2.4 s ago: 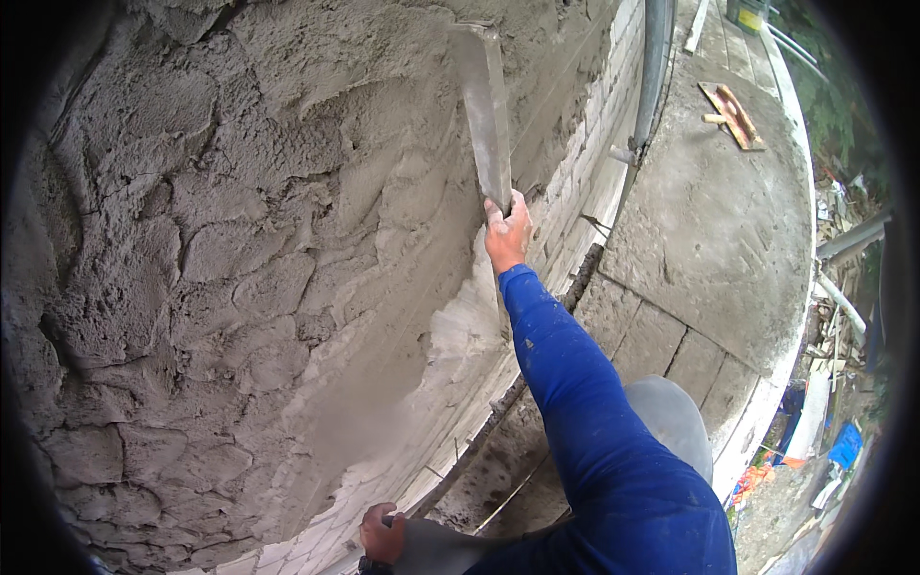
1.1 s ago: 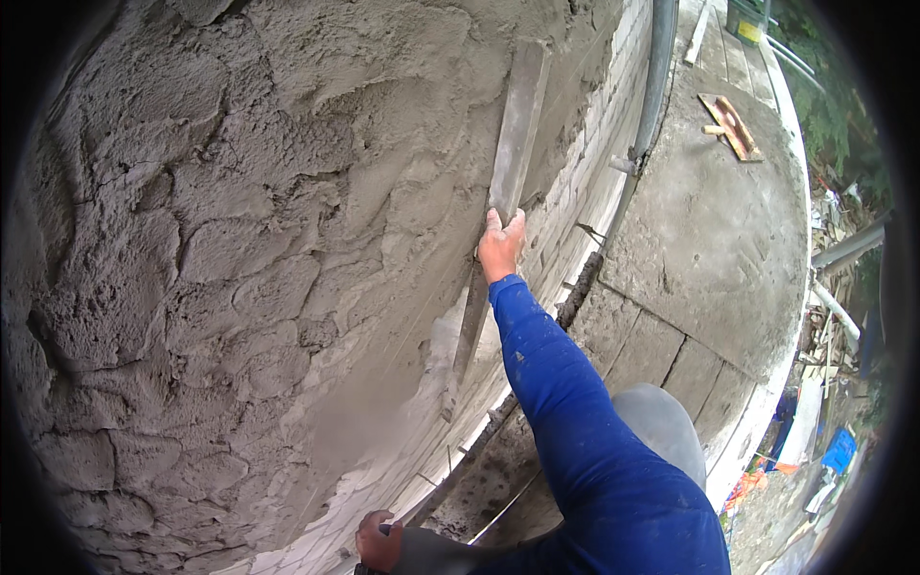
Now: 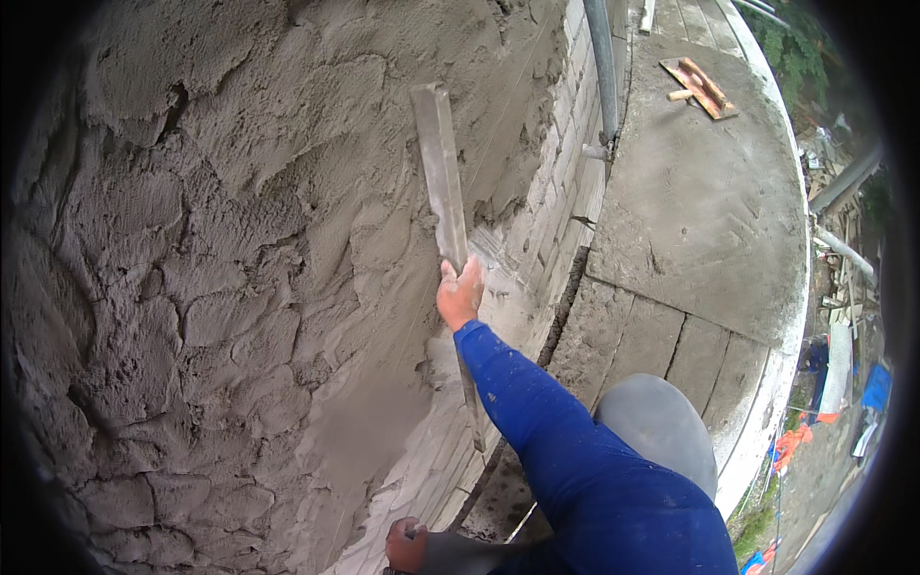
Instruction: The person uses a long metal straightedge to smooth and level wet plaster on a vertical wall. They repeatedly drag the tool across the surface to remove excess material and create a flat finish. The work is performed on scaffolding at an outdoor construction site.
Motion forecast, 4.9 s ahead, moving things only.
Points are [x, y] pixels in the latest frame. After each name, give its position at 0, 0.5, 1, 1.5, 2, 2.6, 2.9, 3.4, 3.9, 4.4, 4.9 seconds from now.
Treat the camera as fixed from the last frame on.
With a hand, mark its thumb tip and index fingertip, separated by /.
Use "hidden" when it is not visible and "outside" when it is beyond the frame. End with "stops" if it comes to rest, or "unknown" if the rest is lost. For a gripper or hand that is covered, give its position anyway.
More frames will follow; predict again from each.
long metal straightedge: [454, 253] [449, 246] [453, 235] [461, 225] [449, 268] [458, 232] [464, 260] [470, 264] [473, 225] [471, 239] [456, 290]
left hand: [423, 528]/[415, 521] [426, 522]/[418, 517] [428, 522]/[420, 516] [430, 523]/[422, 516] [431, 516]/[422, 509] [433, 518]/[423, 511] [432, 512]/[422, 505] [432, 515]/[422, 508] [434, 519]/[425, 513] [420, 539]/[411, 531] [407, 562]/[397, 553]
right hand: [446, 265]/[466, 256] [443, 256]/[461, 247] [445, 247]/[463, 238] [453, 238]/[470, 228] [445, 276]/[463, 268] [454, 246]/[472, 238] [456, 272]/[474, 267] [466, 273]/[483, 264] [467, 237]/[479, 228] [461, 252]/[476, 239] [449, 303]/[467, 282]

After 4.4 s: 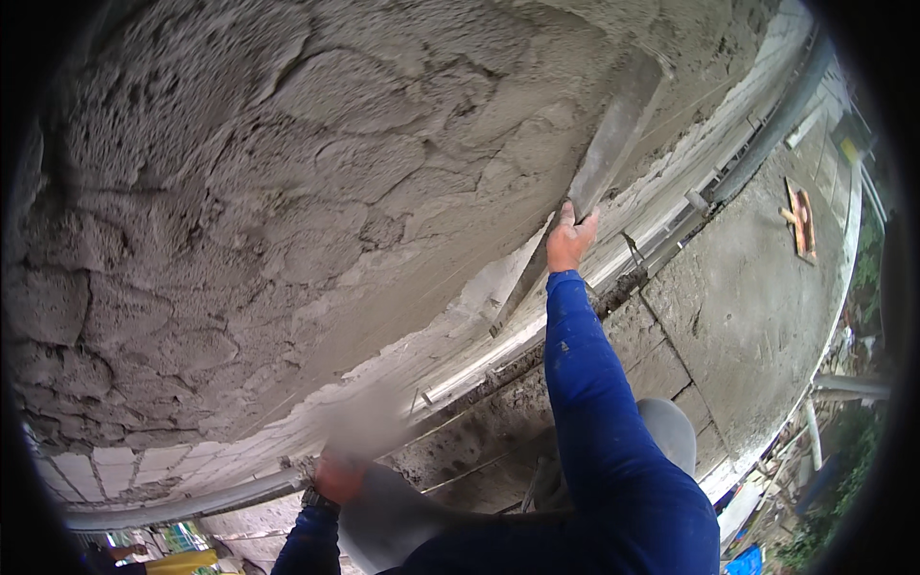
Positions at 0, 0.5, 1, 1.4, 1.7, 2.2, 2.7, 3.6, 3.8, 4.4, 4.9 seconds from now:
long metal straightedge: [582, 198] [540, 233] [457, 297] [456, 303] [468, 282] [402, 324] [433, 300] [487, 272] [495, 262] [498, 263] [425, 318]
left hand: [366, 462]/[361, 448] [340, 480]/[334, 466] [301, 484]/[301, 477] [301, 478]/[301, 469] [295, 482]/[296, 475] [301, 471]/[303, 463] [295, 478]/[296, 471] [299, 476]/[301, 464] [299, 477]/[299, 465] [297, 477]/[299, 469] [303, 472]/[303, 464]
right hand: [568, 203]/[584, 201] [527, 242]/[554, 233] [439, 305]/[466, 298] [442, 312]/[466, 307] [453, 287]/[472, 281] [399, 334]/[410, 328] [419, 309]/[442, 301] [473, 272]/[495, 267] [480, 265]/[500, 260] [479, 267]/[502, 263] [415, 321]/[440, 315]

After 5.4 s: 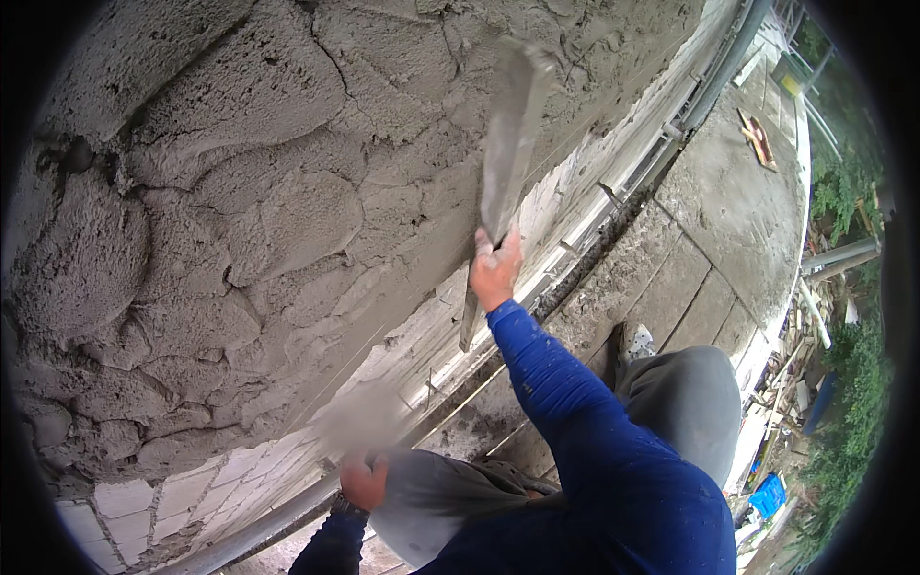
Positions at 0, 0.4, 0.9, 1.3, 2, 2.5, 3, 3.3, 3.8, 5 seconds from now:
long metal straightedge: [494, 227] [521, 195] [504, 214] [439, 281] [429, 287] [362, 378] [377, 467] [348, 474] [356, 479] [298, 439]
left hand: [379, 460]/[378, 452] [379, 458]/[377, 450] [378, 461]/[377, 452] [380, 453]/[379, 446] [384, 460]/[381, 451] [409, 400]/[389, 380] [424, 420]/[397, 403] [371, 438]/[359, 433] [371, 447]/[354, 444] [291, 436]/[298, 452]
right hand: [486, 232]/[500, 227] [506, 207]/[528, 201] [486, 228]/[505, 220] [436, 289]/[452, 278] [426, 300]/[438, 287] [386, 391]/[376, 362] [411, 442]/[358, 430] [444, 413]/[393, 394] [435, 409]/[403, 403] [487, 364]/[467, 349]

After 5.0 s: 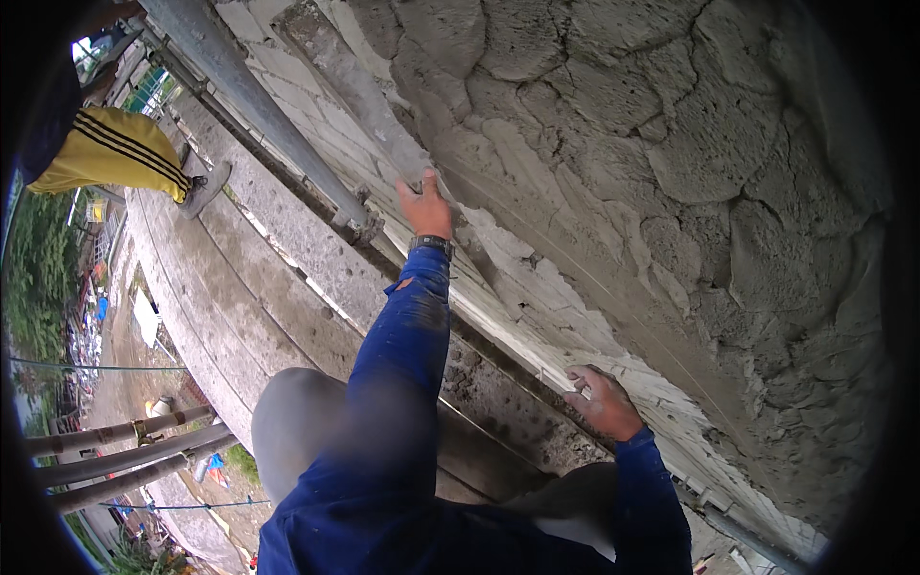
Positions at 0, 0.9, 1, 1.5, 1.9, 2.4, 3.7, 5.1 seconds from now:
long metal straightedge: [420, 175] [405, 153] [405, 149] [411, 152] [411, 156] [432, 183] [423, 172] [459, 190]
left hand: [428, 168]/[398, 174] [421, 153]/[390, 150] [419, 149]/[386, 146] [428, 149]/[398, 145] [428, 156]/[389, 155] [450, 183]/[417, 176] [442, 170]/[403, 169] [477, 189]/[446, 183]
right hand: [568, 397]/[574, 371] [555, 401]/[558, 376] [557, 401]/[560, 375] [552, 407]/[556, 381] [561, 409]/[562, 383] [564, 413]/[566, 388] [557, 411]/[561, 386] [574, 422]/[575, 398]

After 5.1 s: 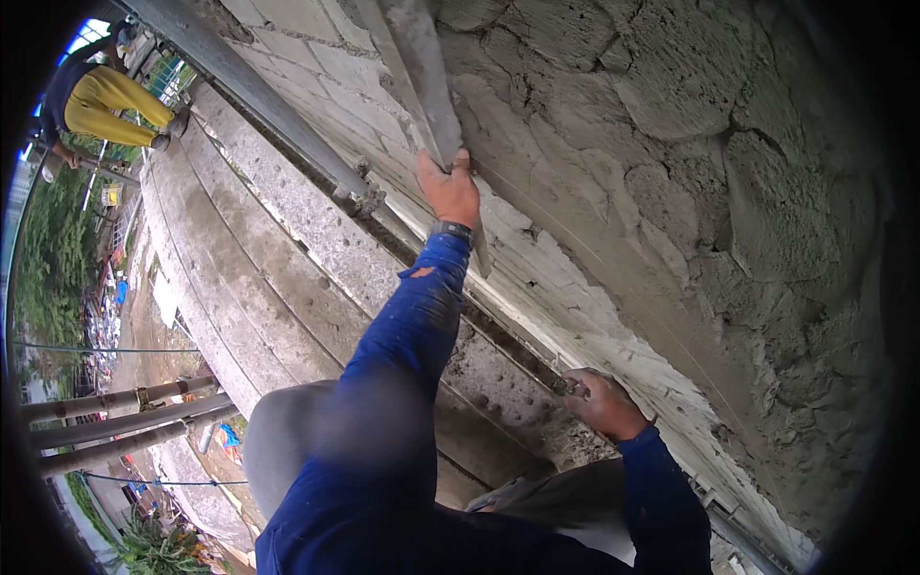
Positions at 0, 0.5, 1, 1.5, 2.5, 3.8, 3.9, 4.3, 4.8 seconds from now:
long metal straightedge: [446, 152] [464, 175] [425, 137] [526, 207] [496, 199] [423, 183] [416, 187] [530, 283] [588, 295]
left hand: [462, 150]/[433, 146] [490, 171]/[453, 165] [449, 134]/[413, 131] [540, 207]/[517, 196] [510, 194]/[473, 184] [416, 153]/[385, 163] [411, 154]/[384, 167] [436, 178]/[444, 188] [493, 198]/[485, 208]
right hand: [564, 403]/[568, 378] [570, 416]/[574, 388] [577, 418]/[580, 391] [567, 415]/[571, 388] [568, 413]/[572, 387] [558, 414]/[564, 387] [555, 415]/[561, 386] [569, 389]/[580, 369] [687, 386]/[674, 374]

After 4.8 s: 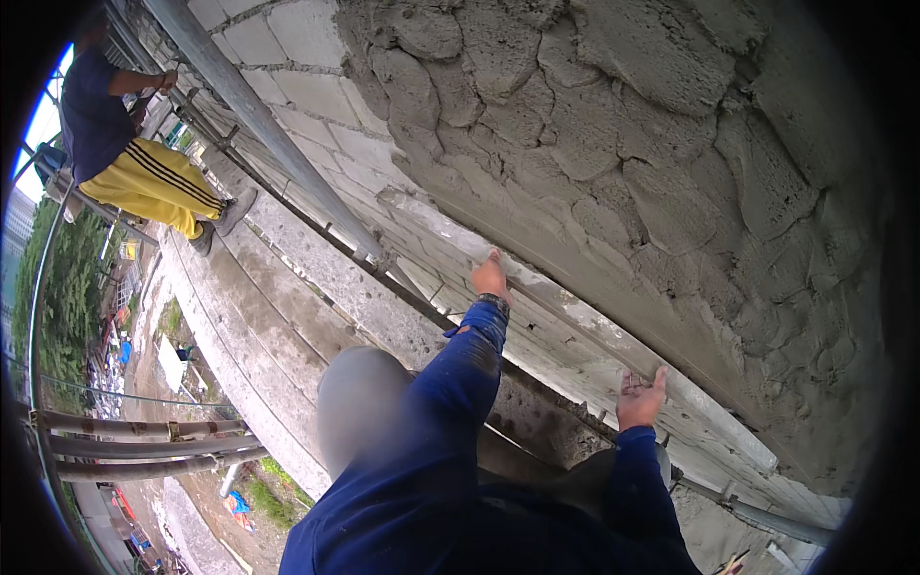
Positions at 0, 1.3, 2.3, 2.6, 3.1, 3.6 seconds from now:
long metal straightedge: [569, 309] [588, 327] [546, 432] [528, 424] [480, 392] [433, 360]
left hand: [489, 247]/[484, 257] [478, 254]/[475, 264] [501, 403]/[495, 378] [527, 434]/[545, 417] [451, 384]/[470, 369] [520, 383]/[524, 365]
right hand: [667, 370]/[655, 364] [663, 376]/[658, 375] [608, 473]/[610, 477] [617, 473]/[622, 475] [628, 473]/[634, 473] [671, 443]/[674, 438]

